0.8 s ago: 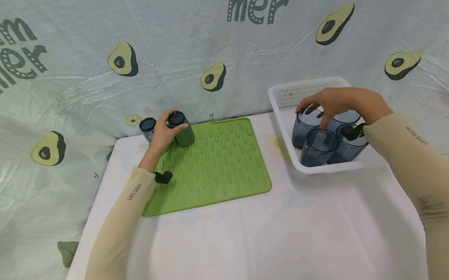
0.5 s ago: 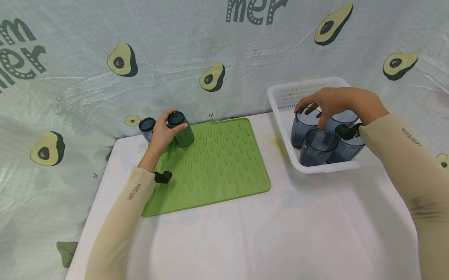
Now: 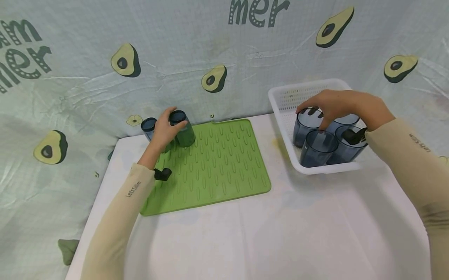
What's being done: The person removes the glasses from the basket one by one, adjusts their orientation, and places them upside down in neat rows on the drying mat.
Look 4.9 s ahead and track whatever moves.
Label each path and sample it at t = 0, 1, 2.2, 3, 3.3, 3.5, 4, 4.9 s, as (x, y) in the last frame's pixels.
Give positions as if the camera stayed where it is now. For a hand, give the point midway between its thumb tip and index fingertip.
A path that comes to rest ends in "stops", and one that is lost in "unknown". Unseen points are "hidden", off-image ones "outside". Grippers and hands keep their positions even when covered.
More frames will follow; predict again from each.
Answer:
blue translucent glass: (307, 127) (304, 117) (304, 111) (295, 105) (291, 106) (288, 107) (281, 107) (270, 111)
left hand: (178, 114) (174, 110) (195, 116) (217, 121) (219, 122) (220, 123) (231, 125) (240, 127)
right hand: (304, 123) (301, 115) (302, 108) (298, 103) (294, 105) (291, 105) (286, 105) (279, 107)

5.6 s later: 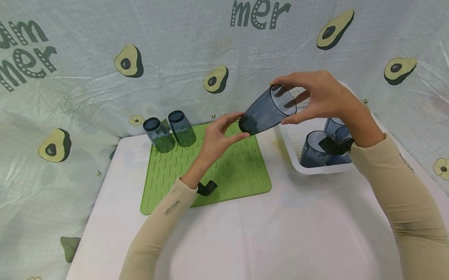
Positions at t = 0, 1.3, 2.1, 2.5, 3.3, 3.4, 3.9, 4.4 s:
blue translucent glass: (267, 110) (263, 106) (265, 111) (264, 112) (261, 125) (261, 125) (256, 127) (245, 129)
left hand: (242, 126) (239, 122) (239, 117) (240, 118) (251, 130) (252, 130) (250, 128) (240, 129)
right hand: (276, 107) (280, 100) (274, 110) (273, 112) (264, 122) (264, 122) (269, 123) (289, 124)

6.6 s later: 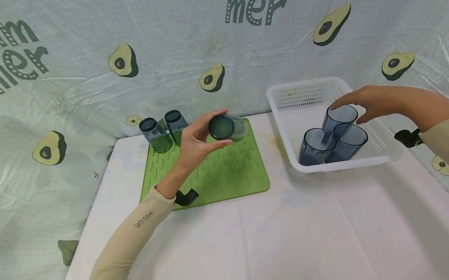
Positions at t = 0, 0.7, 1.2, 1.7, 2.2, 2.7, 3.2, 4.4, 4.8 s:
blue translucent glass: (227, 128) (225, 128) (224, 129) (223, 129) (223, 131) (222, 131) (219, 131) (216, 132) (212, 131)
blue translucent glass: (339, 121) (337, 120) (337, 120) (335, 118) (334, 117) (330, 115) stops
left hand: (224, 127) (222, 128) (222, 129) (220, 129) (220, 129) (219, 130) (217, 129) (214, 129) (211, 128)
right hand: (342, 119) (337, 119) (336, 119) (333, 115) (331, 114) (328, 111) (325, 109) (323, 113) (322, 113)

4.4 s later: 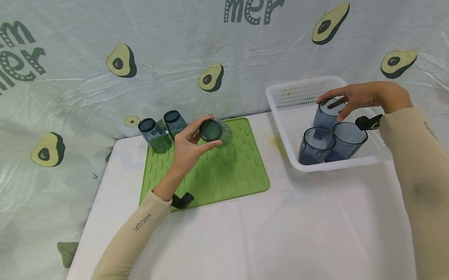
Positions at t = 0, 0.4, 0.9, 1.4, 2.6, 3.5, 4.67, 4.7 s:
blue translucent glass: (215, 132) (211, 131) (209, 129) (204, 128) stops
left hand: (213, 129) (210, 128) (206, 126) (202, 122) (202, 115) (197, 112) stops
right hand: (322, 112) (322, 112) (322, 112) (321, 112) (321, 112) (317, 112) (326, 103) (326, 103)

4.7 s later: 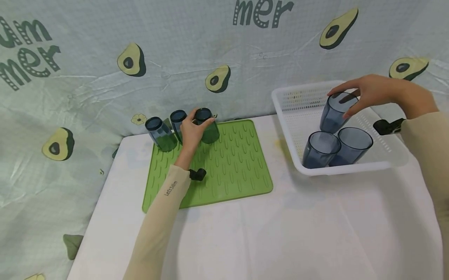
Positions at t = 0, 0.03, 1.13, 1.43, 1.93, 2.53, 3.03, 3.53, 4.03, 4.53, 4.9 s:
blue translucent glass: (338, 112) (339, 112) (334, 101) (335, 99) (332, 94) (329, 92) (328, 92) (326, 92) (321, 90) (317, 90) (314, 90)
right hand: (332, 107) (332, 107) (335, 94) (333, 87) (332, 83) (327, 82) (325, 82) (323, 82) (317, 82) (313, 83) (312, 82)

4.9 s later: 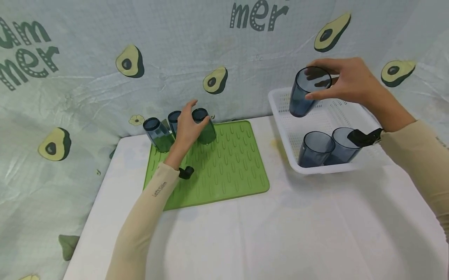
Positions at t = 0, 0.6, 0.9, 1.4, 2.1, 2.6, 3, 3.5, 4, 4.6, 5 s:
blue translucent glass: (309, 92) (310, 95) (308, 98) (300, 101) (287, 104) (280, 105) (277, 108) (274, 107) (262, 107) (259, 114) (252, 117)
left hand: (201, 107) (223, 114) (235, 121) (248, 127) (257, 124) (256, 130) (254, 128) (247, 130) (233, 114) (229, 112) (226, 111)
right hand: (306, 84) (307, 89) (305, 94) (297, 97) (283, 100) (277, 101) (276, 100) (278, 98) (281, 105) (273, 117) (267, 121)

